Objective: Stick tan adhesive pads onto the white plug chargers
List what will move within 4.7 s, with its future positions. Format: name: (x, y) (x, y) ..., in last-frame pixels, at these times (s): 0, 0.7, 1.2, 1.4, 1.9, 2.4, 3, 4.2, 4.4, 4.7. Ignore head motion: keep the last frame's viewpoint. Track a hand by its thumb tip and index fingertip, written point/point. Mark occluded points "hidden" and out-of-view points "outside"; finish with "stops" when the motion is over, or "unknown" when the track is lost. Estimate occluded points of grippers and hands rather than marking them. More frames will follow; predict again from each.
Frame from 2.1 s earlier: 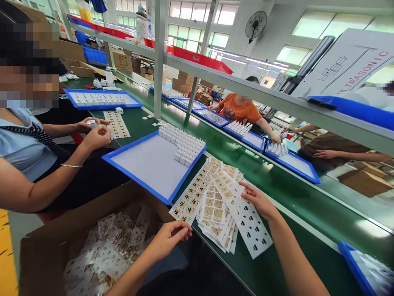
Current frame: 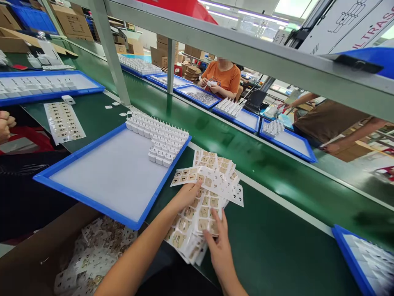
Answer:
partly used sheet of tan pads: (207, 182) (191, 185) (174, 207) (182, 201) (184, 224) stops
stack of tan pad sheets: (200, 212) (198, 197) stops
white plug charger: hidden hidden hidden hidden (152, 158) (140, 162) (164, 200) (165, 210) stops
tan adhesive pad: hidden hidden (175, 193) (182, 171) (176, 204) (185, 192) (175, 208) (171, 211) stops
left hand: (205, 181)/(207, 184) (184, 188)/(193, 188) (164, 188)/(172, 189) (174, 193)/(178, 208) (153, 165)/(151, 153) (145, 164)/(140, 156) (169, 213)/(161, 195) (172, 220)/(168, 196) stops
right hand: (203, 230)/(207, 210) (198, 187)/(191, 183) (187, 184)/(184, 186) (189, 167)/(188, 168) (175, 201)/(177, 202) (186, 182)/(186, 184) (176, 210)/(177, 209) (175, 200)/(176, 198) stops

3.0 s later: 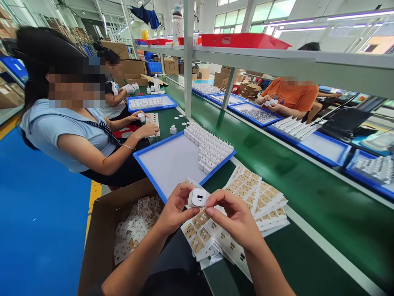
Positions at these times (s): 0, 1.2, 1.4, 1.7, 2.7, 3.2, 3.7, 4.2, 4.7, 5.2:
white plug charger: (198, 197) (196, 206) (196, 206) (196, 206) (195, 207) (193, 206) (197, 210) (179, 186) (162, 165) (148, 153)
tan adhesive pad: (206, 206) (202, 208) (201, 208) (200, 208) (198, 209) (199, 210) (200, 213) (224, 197) (217, 190) (210, 196)
left hand: (199, 210)/(197, 193) (200, 218)/(203, 195) (201, 218)/(203, 194) (201, 218)/(203, 194) (200, 219)/(197, 197) (201, 215)/(200, 203) (202, 220)/(199, 202) (183, 191)/(179, 177) (161, 169)/(161, 160) (148, 156)/(146, 148)
right hand: (206, 208)/(207, 208) (207, 199)/(209, 199) (207, 199)/(209, 199) (207, 199)/(209, 199) (209, 195)/(207, 191) (200, 203)/(200, 200) (203, 202)/(200, 199) (229, 194)/(226, 194) (221, 191)/(221, 187) (217, 192)/(216, 191)

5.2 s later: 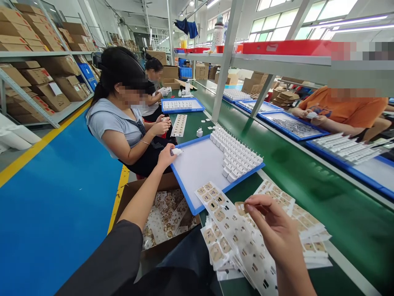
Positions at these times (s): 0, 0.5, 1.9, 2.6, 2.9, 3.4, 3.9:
partly used sheet of tan pads: (235, 231) (235, 231) (249, 256) (238, 261) (233, 251) (251, 250) (251, 250)
tan adhesive pad: (241, 208) (238, 206) (251, 204) (220, 206) (218, 208) (246, 200) (243, 203)
left hand: (176, 155)/(175, 148) (171, 154)/(170, 145) (214, 209)/(217, 198) (214, 215)/(218, 203) (219, 201)/(221, 192) (225, 187)/(223, 173) (226, 176)/(227, 165)
right hand: (250, 206)/(249, 204) (247, 207)/(245, 206) (255, 201)/(256, 200) (226, 204)/(223, 205) (224, 206)/(221, 206) (254, 200)/(253, 200) (250, 201)/(247, 201)

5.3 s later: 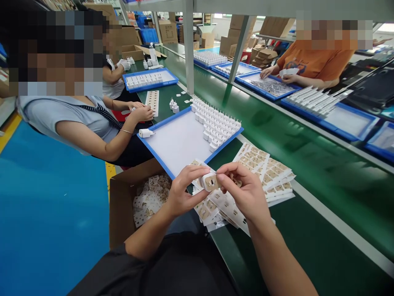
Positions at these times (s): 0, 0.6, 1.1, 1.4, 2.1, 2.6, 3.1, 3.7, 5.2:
white plug charger: (208, 181) (208, 180) (207, 182) (205, 181) (202, 180) (204, 182) (200, 180) (197, 184) (134, 177)
tan adhesive pad: (211, 183) (210, 181) (209, 183) (206, 183) (207, 186) (207, 185) (202, 182) (200, 189) (157, 198)
left hand: (210, 188)/(212, 172) (208, 187)/(211, 172) (208, 187)/(211, 174) (206, 189)/(202, 174) (203, 183)/(205, 182) (206, 187)/(206, 179) (203, 187)/(201, 177) (199, 186)/(197, 184) (140, 181)/(132, 172)
right hand: (218, 174)/(217, 175) (217, 173)/(216, 175) (214, 175)/(214, 178) (214, 171)/(210, 169) (209, 177)/(210, 179) (212, 175)/(211, 177) (210, 179)/(208, 176) (203, 181)/(203, 180) (155, 202)/(152, 202)

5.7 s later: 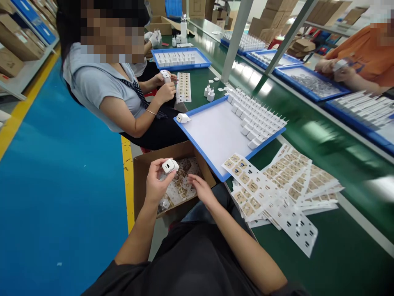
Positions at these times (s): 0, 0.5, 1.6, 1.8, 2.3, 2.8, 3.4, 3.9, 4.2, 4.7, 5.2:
partly used sheet of tan pads: (268, 200) (268, 200) (292, 207) (289, 201) (303, 198) (304, 214) (308, 217) (293, 206) (339, 271) (316, 269) (309, 233)
stack of tan pad sheets: (288, 183) (288, 183) (288, 183) (288, 183) (288, 183) (288, 183) (288, 183) (288, 183) (288, 183) (257, 201) (274, 194)
white plug charger: (170, 167) (229, 176) (233, 178) (238, 179) (234, 184) (267, 184) (275, 173) (276, 165) (291, 172) (286, 178) hidden
left hand: (176, 170)/(168, 162) (230, 181)/(223, 163) (235, 181)/(227, 163) (241, 182)/(231, 163) (239, 187)/(225, 167) (279, 190)/(256, 163) (286, 183)/(268, 157) (288, 172)/(273, 160) (304, 176)/(286, 171) (301, 186)/(286, 181) unknown
right hand: (192, 179)/(187, 176) (233, 186)/(234, 168) (292, 185)/(281, 182) (293, 185)/(284, 185) (280, 180)/(276, 172) (290, 193)/(289, 184) (333, 250)/(321, 231) (338, 228)/(319, 216) (333, 242)/(326, 224) (322, 250)/(330, 241) (314, 243)/(326, 226)

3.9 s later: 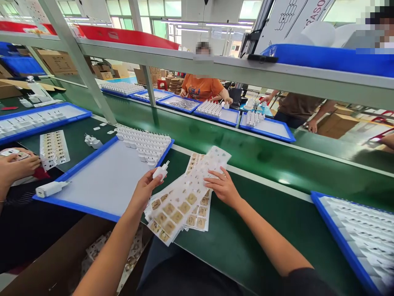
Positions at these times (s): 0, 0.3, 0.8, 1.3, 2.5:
partly used sheet of tan pads: (191, 191) (232, 208) (228, 219) (207, 200) (204, 205)
stack of tan pad sheets: (190, 201) (190, 201) (184, 204) (192, 188) (181, 194)
white plug charger: (160, 173) (174, 170) (177, 175) hidden (175, 173)
left hand: (163, 174)/(162, 169) (176, 169)/(176, 170) (183, 175)/(182, 175) unknown
right hand: (213, 185)/(204, 185) (221, 194)/(215, 185) (223, 204)/(225, 193) (209, 206)/(213, 187) (211, 205)/(214, 193)

